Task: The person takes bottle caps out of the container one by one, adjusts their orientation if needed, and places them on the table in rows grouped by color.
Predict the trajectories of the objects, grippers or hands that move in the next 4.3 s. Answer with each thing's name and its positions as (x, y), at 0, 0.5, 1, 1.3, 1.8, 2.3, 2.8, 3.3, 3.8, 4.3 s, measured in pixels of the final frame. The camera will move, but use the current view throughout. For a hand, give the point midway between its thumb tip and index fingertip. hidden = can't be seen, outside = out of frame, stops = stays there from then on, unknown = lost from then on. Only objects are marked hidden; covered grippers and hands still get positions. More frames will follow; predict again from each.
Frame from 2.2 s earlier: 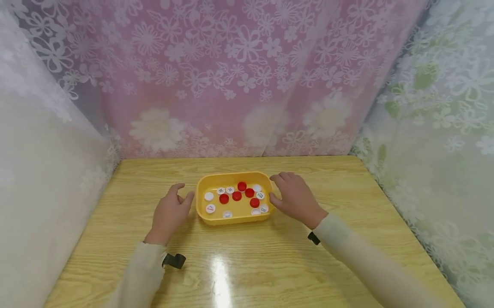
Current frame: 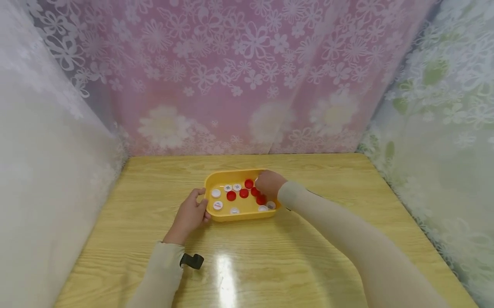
white bottle cap with blue print: (256, 182) (257, 181) (255, 180) (229, 227) (219, 243) stops
right hand: (268, 193) (269, 193) (261, 184) (236, 227) (227, 244) (227, 244) (239, 216) (264, 182) (268, 184) (268, 187)

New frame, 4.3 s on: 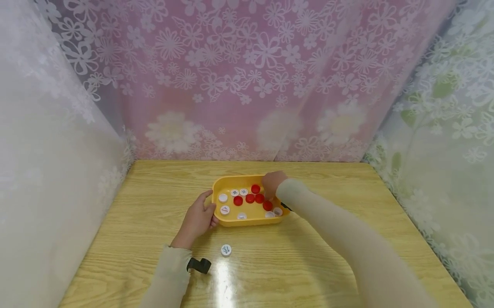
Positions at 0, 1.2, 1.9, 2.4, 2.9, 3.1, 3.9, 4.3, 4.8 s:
white bottle cap with green print: hidden hidden hidden (253, 192) (244, 245) (241, 250) stops
right hand: (273, 195) (261, 193) (261, 191) (257, 197) (248, 246) (245, 250) (244, 253) stops

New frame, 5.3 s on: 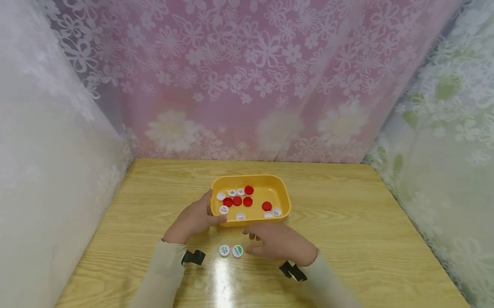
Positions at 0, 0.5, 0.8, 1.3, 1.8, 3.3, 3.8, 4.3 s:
white bottle cap with gray print: (276, 211) (276, 211) (276, 211) hidden hidden hidden (255, 242) (252, 251)
right hand: (250, 243) (275, 199) (280, 206) (278, 211) (279, 212) unknown

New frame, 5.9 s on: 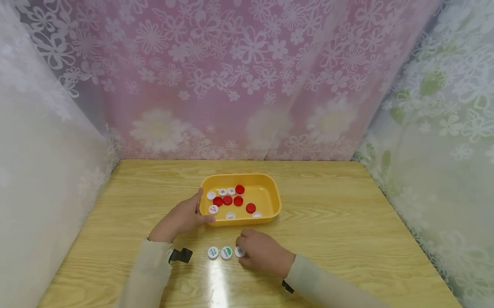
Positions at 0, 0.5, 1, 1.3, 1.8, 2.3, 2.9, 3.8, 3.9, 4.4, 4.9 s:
white bottle cap with purple print: (213, 209) (213, 209) hidden hidden hidden (225, 197) (258, 248) (250, 250) stops
right hand: (245, 254) (242, 235) (219, 213) (219, 214) (220, 211) (231, 202) (263, 247) (257, 251) (257, 251) (257, 252) (259, 217)

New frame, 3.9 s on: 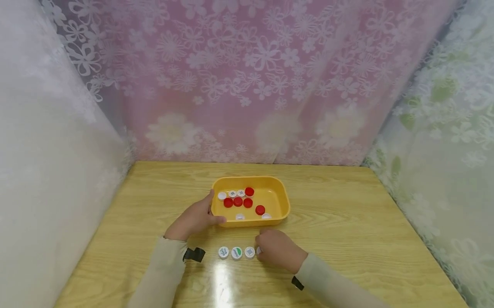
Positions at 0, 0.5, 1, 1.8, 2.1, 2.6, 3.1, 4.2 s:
white bottle cap with gray print: (240, 217) (240, 217) (240, 217) hidden hidden hidden hidden (263, 233)
right hand: (266, 253) (266, 254) (268, 219) (245, 215) (244, 214) (242, 214) (242, 213) (265, 233)

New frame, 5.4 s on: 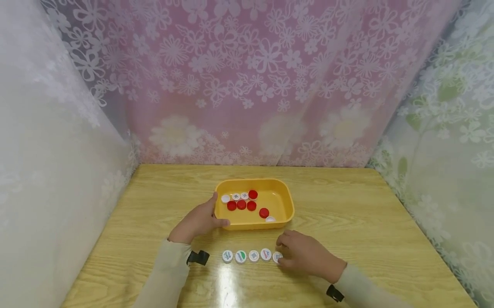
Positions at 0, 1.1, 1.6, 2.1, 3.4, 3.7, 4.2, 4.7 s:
white bottle cap: (270, 220) (270, 220) hidden hidden (253, 194) (237, 232) (229, 237) (228, 241)
right hand: (282, 253) (271, 202) (276, 218) (275, 215) (257, 200) (240, 232) (236, 239) (235, 242)

